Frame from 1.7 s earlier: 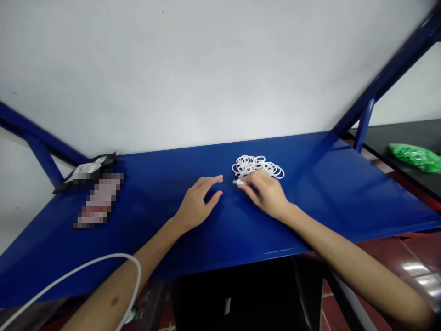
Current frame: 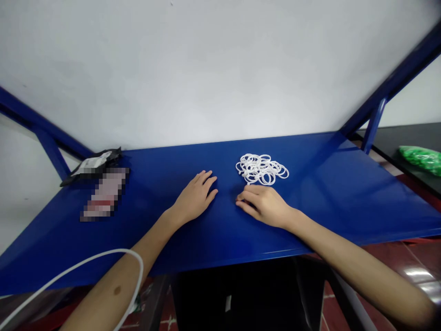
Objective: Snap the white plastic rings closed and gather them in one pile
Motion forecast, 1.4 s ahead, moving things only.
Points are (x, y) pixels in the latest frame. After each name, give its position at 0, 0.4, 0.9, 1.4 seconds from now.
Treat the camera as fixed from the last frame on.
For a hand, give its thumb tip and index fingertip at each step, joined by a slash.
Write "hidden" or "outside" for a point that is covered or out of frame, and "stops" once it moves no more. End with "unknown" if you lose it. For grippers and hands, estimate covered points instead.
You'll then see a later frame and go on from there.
pile of white plastic rings: (262, 169) (262, 169) (248, 172) (250, 170)
right hand: (238, 202)/(238, 202) (243, 167)/(246, 147) (239, 173)/(240, 157) (242, 167)/(244, 162)

